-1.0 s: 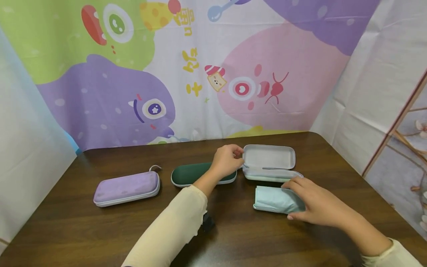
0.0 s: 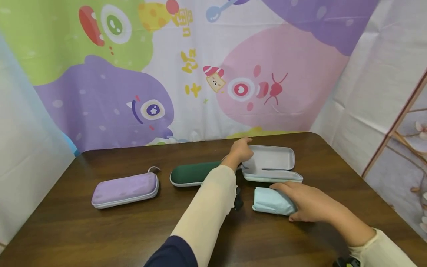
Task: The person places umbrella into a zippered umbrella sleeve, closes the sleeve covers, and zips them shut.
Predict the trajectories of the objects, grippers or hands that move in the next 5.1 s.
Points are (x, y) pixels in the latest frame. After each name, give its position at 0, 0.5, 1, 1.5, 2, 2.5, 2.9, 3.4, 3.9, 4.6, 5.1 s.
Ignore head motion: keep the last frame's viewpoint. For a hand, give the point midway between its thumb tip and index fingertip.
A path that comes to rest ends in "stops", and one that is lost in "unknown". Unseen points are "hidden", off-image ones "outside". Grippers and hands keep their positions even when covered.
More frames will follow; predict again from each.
mint green zippered umbrella case: (270, 165) (273, 169) (274, 171) (276, 171) (278, 172) (277, 174) (277, 175) (276, 175) (276, 175) (277, 182) (277, 184)
light blue folded umbrella: (280, 202) (282, 206) (286, 200) (283, 182) (278, 181) (276, 182) (276, 183) (275, 182) (276, 184) (276, 184) hidden
left hand: (247, 145) (248, 148) (250, 150) (252, 149) (253, 150) (252, 151) (252, 150) (252, 151) (252, 156) (252, 170) (253, 178)
right hand: (274, 199) (277, 202) (281, 196) (279, 179) (271, 176) (266, 178) (271, 178) (271, 178) (289, 155) (293, 174) (292, 184)

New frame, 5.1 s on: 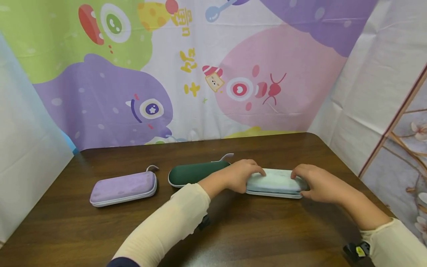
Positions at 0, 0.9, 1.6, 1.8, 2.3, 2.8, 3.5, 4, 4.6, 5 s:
mint green zippered umbrella case: (274, 183) (276, 184) (275, 183) (276, 182) (278, 179) (279, 174) (268, 180) (261, 163) (259, 154) (256, 156)
left hand: (251, 178) (253, 175) (255, 169) (259, 167) (260, 164) (257, 158) (248, 153) (241, 141) (245, 145) (241, 147)
right hand: (290, 184) (288, 186) (289, 188) (291, 188) (293, 187) (294, 168) (276, 177) (269, 167) (265, 160) (267, 151)

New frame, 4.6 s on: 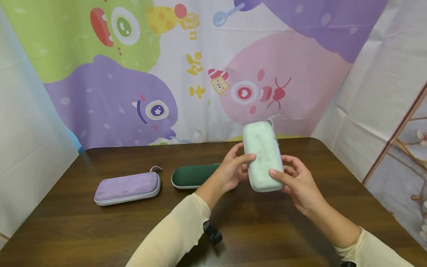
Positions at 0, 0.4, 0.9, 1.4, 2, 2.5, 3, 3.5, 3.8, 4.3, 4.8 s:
mint green zippered umbrella case: (263, 156) (260, 158) (261, 162) (259, 167) (257, 165) (255, 163) (252, 161) (248, 158) (244, 154) stops
left hand: (248, 148) (245, 149) (247, 153) (243, 150) (239, 149) (238, 149) (235, 147) (230, 145) (224, 143) stops
right hand: (269, 163) (271, 154) (272, 150) (272, 151) (271, 157) (271, 160) (270, 164) (270, 167) (270, 169) (268, 173) (266, 175)

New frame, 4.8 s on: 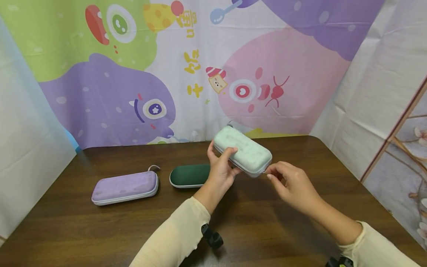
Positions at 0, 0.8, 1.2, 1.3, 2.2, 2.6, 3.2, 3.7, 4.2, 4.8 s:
mint green zippered umbrella case: (242, 151) (247, 148) (254, 148) (255, 148) (259, 154) (255, 153) (256, 152) (259, 150) (260, 150) (262, 149)
left hand: (223, 143) (219, 140) (220, 142) (222, 141) (233, 149) (228, 150) (230, 150) (232, 150) (234, 151) (236, 151)
right hand: (264, 174) (276, 161) (288, 154) (291, 152) (295, 153) (292, 156) (285, 162) (277, 162) (268, 164) (268, 161)

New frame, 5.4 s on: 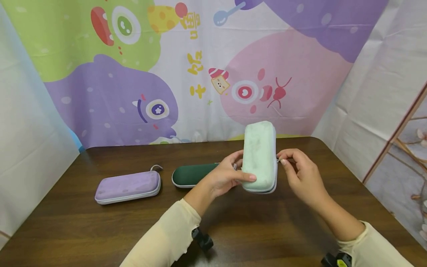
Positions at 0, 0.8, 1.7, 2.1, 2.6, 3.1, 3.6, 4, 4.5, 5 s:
mint green zippered umbrella case: (260, 157) (256, 165) (243, 156) (248, 159) (249, 163) (245, 160) (244, 157) (243, 154) (249, 154) (259, 155)
left hand: (249, 160) (237, 147) (224, 142) (221, 145) (225, 144) (221, 144) (219, 144) (218, 144) (223, 149) (228, 150)
right hand: (276, 159) (274, 163) (274, 166) (280, 161) (284, 161) (283, 163) (281, 165) (276, 168) (275, 169) (287, 164)

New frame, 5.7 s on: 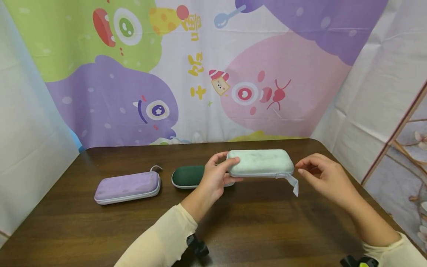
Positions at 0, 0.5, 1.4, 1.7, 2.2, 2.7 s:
mint green zippered umbrella case: (260, 163) (268, 173) (283, 172) (281, 173) (279, 174) (277, 175)
left hand: (232, 155) (244, 162) (260, 163) (258, 167) (257, 174) (247, 178)
right hand: (291, 168) (287, 170) (282, 169) (280, 169) (277, 171) (273, 179)

